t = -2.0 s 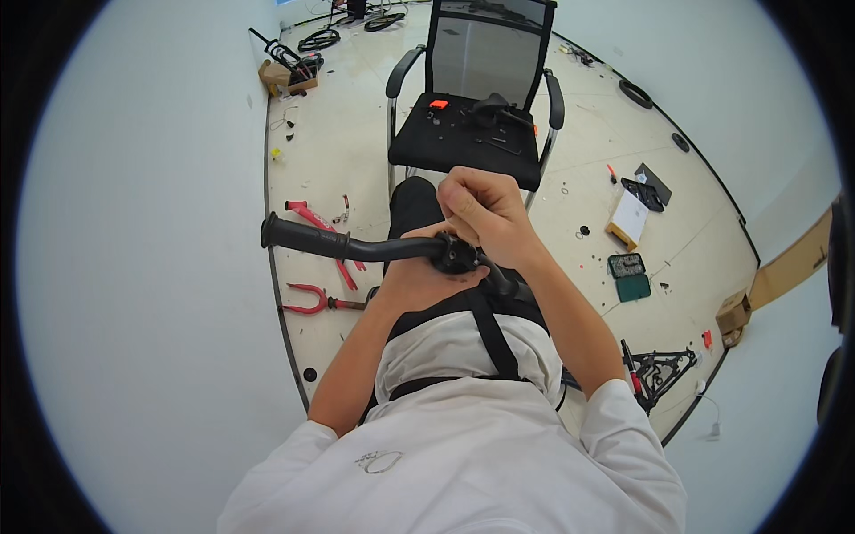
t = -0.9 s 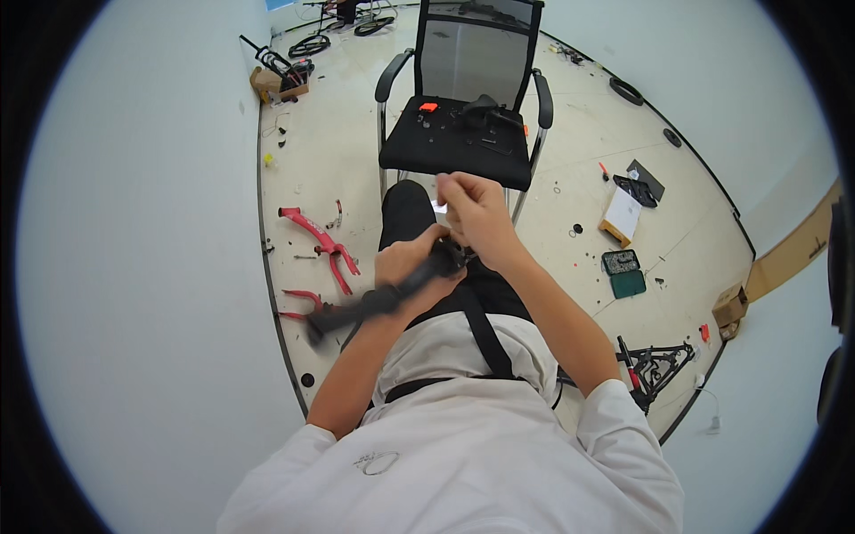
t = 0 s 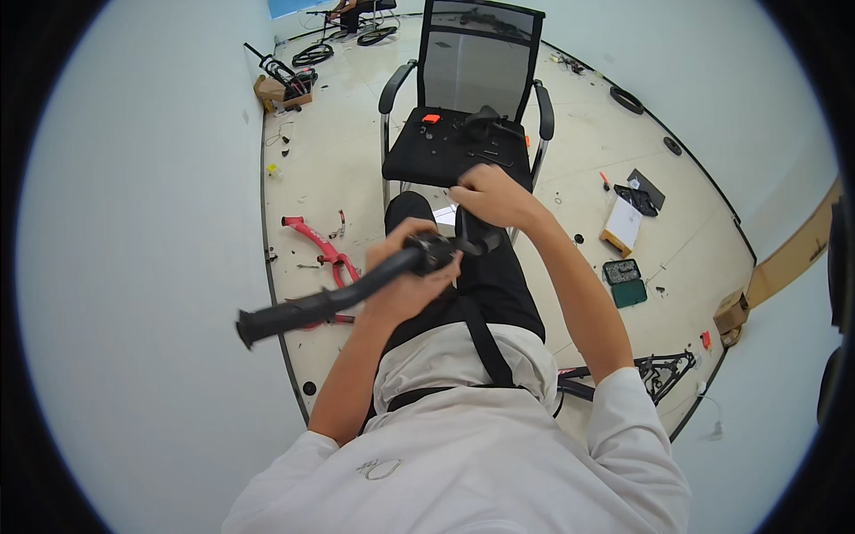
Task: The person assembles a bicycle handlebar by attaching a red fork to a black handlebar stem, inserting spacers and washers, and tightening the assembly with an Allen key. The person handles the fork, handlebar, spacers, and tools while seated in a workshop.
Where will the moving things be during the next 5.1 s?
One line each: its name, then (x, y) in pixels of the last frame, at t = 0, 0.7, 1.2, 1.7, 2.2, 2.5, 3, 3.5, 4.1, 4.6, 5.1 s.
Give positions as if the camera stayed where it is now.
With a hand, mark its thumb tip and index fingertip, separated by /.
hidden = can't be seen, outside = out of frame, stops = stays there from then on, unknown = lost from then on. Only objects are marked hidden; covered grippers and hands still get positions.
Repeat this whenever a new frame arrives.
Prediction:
black handlebar with stem: (430, 252) (414, 247) (440, 274) (404, 241) (383, 271) (441, 269) (388, 257) (380, 233) (378, 231) (384, 236) (387, 237)
Allen key: (464, 227) (460, 224) (479, 236) (499, 251) (468, 237) (452, 230) (416, 221) (406, 219) (404, 217) (413, 222) (414, 221)
left hand: (457, 257)/(437, 234) (441, 251)/(417, 231) (461, 277)/(444, 255) (438, 243)/(413, 231) (459, 277)/(442, 256) (468, 275)/(448, 246) (436, 272)/(413, 241) (417, 239)/(392, 221) (402, 228)/(379, 218) (420, 236)/(390, 222) (419, 237)/(394, 224)
right hand: (458, 187)/(474, 199) (472, 206)/(476, 217) (409, 210)/(438, 216) (513, 258)/(520, 282) (372, 249)/(402, 229) (412, 193)/(406, 185) (423, 238)/(431, 207) (413, 219)/(453, 216) (411, 222)/(447, 239) (411, 234)/(445, 240) (420, 229)/(448, 236)

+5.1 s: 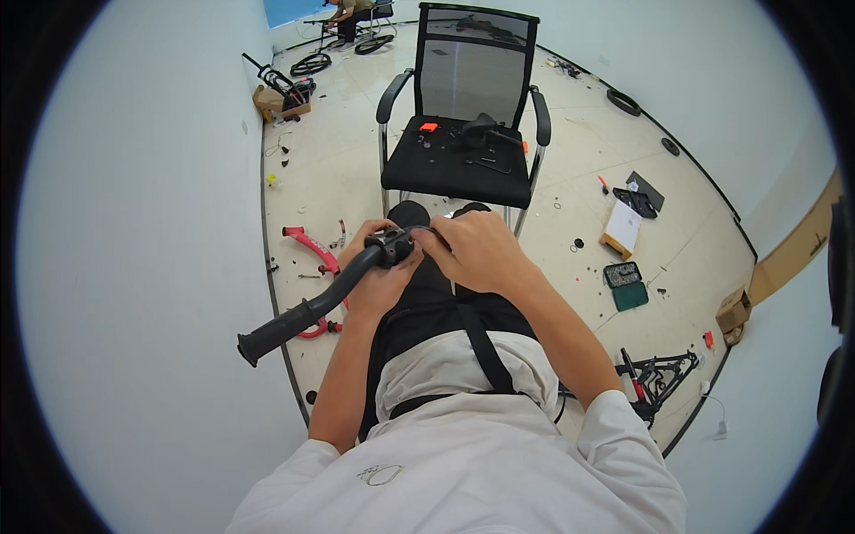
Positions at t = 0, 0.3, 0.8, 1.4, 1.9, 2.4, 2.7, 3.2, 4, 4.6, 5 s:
black handlebar with stem: (389, 246) (393, 245) (421, 272) (431, 278) (399, 246) (412, 234) (398, 231) (397, 220) (477, 199) (488, 158) (577, 199)
Allen key: (415, 230) (429, 227) (442, 261) (451, 267) (525, 223) (556, 243) (545, 272) (497, 193) hidden hidden hidden
left hand: (421, 246)/(396, 233) (419, 244)/(396, 230) (447, 275)/(428, 247) (464, 294)/(445, 258) (430, 245)/(420, 248) (419, 237)/(422, 249) (405, 236)/(410, 249) (403, 226)/(408, 230) (405, 204)/(401, 167) (419, 214)/(412, 213) (407, 237)/(371, 194)
right hand: (421, 238)/(449, 244) (437, 223)/(454, 236) (441, 269)/(465, 275) (444, 273)/(476, 277) (529, 237)/(524, 261) (551, 244)/(543, 256) (547, 261)/(542, 273) (496, 191)/(498, 193) (560, 221)/(565, 220) (575, 156)/(575, 149) (535, 254)/(550, 270)

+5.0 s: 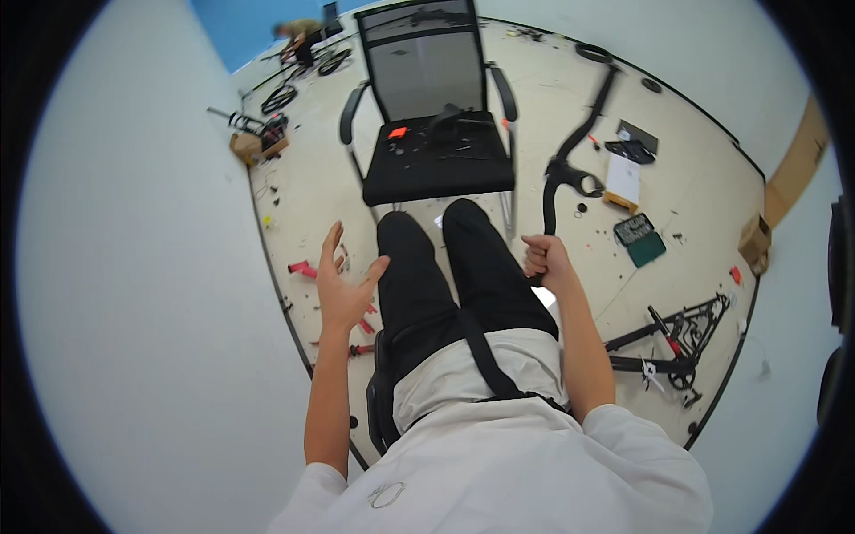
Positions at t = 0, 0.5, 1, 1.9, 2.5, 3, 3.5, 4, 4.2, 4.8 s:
black handlebar with stem: (557, 170) (771, 287) (625, 182) (570, 194) (519, 254) (496, 261) (517, 237) (661, 229) (640, 196) (523, 175)
left hand: (383, 259)/(340, 225) (379, 256)/(341, 220) (426, 271)/(392, 231) (429, 282)/(446, 265) (436, 295)/(416, 265) (431, 298)/(420, 294) (399, 276)/(379, 246) (428, 306)/(382, 232) (447, 309)/(419, 249) (343, 245)/(350, 268)
right hand: (527, 238)/(546, 251) (720, 255)/(705, 272) (570, 231)/(576, 260) (533, 257)/(555, 279) (587, 246)/(603, 259) (570, 246)/(589, 258) (579, 251)/(589, 255) (587, 248)/(591, 272) (575, 246)/(586, 268) (518, 257)/(527, 269)

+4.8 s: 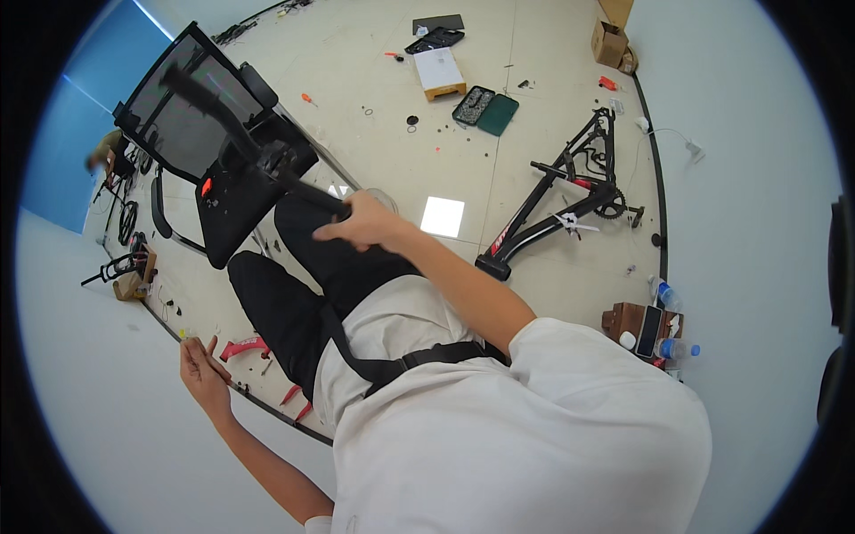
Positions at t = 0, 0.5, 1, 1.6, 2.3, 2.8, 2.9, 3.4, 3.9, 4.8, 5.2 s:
black handlebar with stem: (274, 162) (305, 167) (237, 242) (270, 287) (271, 249) (293, 231) (301, 242) (313, 231) (309, 131) (293, 139) (271, 148)
left hand: (191, 340)/(212, 351) (319, 314)/(290, 296) (233, 328)/(227, 303) (181, 368)/(207, 390) (188, 363)/(191, 333) (249, 336)/(253, 331) (281, 328)/(289, 331) (258, 323)/(251, 310) (205, 340)/(226, 312) (288, 369)/(301, 369) (302, 339)/(313, 355)
right hand: (322, 234)/(342, 236) (264, 282)/(283, 293) (300, 257)/(309, 244) (349, 246)/(353, 234) (331, 255)/(350, 239) (330, 154)/(357, 156) (323, 147)/(349, 150) (342, 160)/(365, 164) (342, 197)/(369, 210) (329, 157)/(339, 170) (297, 167)/(304, 177)

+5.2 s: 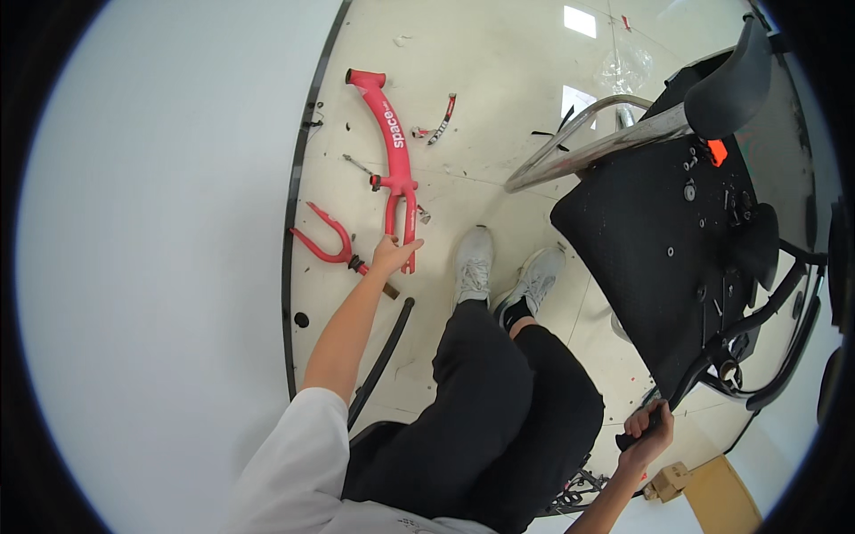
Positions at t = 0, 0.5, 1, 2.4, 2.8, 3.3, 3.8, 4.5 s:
black handlebar with stem: (717, 347) (713, 343) (685, 368) (680, 420) (671, 418) (695, 397) (712, 380) (709, 367)
red bicycle frame: (397, 150) (400, 193) (335, 463) (790, 443) hidden hidden (747, 502) (737, 390)
left hand: (421, 241)/(399, 244) (389, 242)/(382, 255) (317, 352)/(309, 365) (519, 391)/(487, 376) (551, 349)/(521, 333) (582, 388)/(561, 371) (589, 401)/(573, 379) (562, 346)/(556, 338)
right hand: (671, 403)/(655, 408) (661, 396)/(646, 407) (633, 404)/(620, 415) (617, 448)/(608, 455) (611, 450)/(602, 455) (641, 426)/(624, 435) (658, 420)/(641, 430) (658, 403)/(639, 415)

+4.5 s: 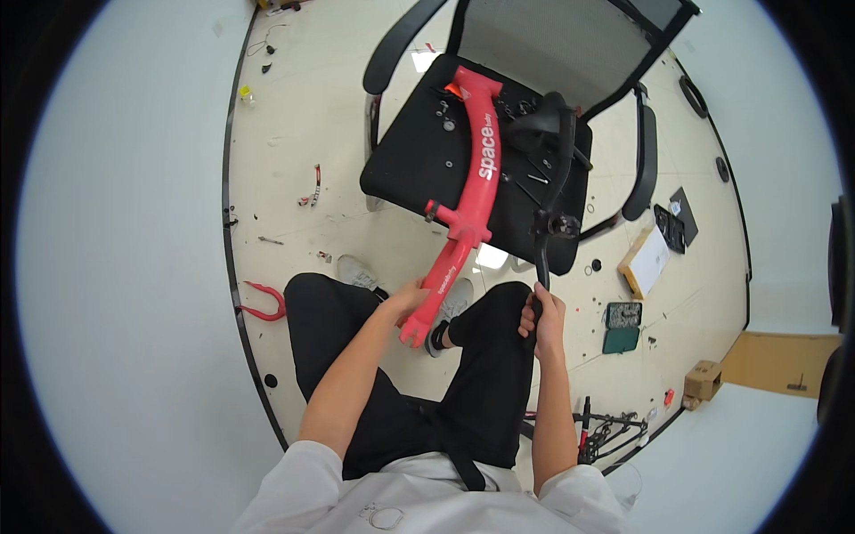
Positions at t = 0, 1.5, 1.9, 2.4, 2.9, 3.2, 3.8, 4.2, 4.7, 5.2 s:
black handlebar with stem: (550, 224) (506, 141) (510, 147) (505, 142) stops
red bicycle frame: (480, 187) (475, 219) (482, 204) (502, 217) (532, 212) (536, 200) (512, 216) (484, 222) (562, 350) (542, 370)
red bicycle fork: (282, 307) (282, 307) (282, 307) (282, 307) (282, 307) (293, 307) (279, 302) (260, 265) (379, 288) (419, 332)
left hand: (443, 290)/(443, 290) (425, 349)/(417, 351) (449, 331)/(444, 337) (483, 334)/(472, 330) (299, 275)/(308, 281) (330, 316)/(331, 331) (303, 313)/(310, 322) (261, 284)/(263, 299) (389, 284)/(402, 297) (445, 330)/(455, 345)
right hand: (539, 282)/(532, 303) (506, 196)/(505, 215) (524, 202)/(543, 190) (478, 189)/(506, 164) (498, 164)/(536, 159) (506, 164)/(539, 155) (487, 179)/(519, 173) (459, 168)/(464, 165) (547, 362)/(527, 346) (534, 393)/(512, 373)

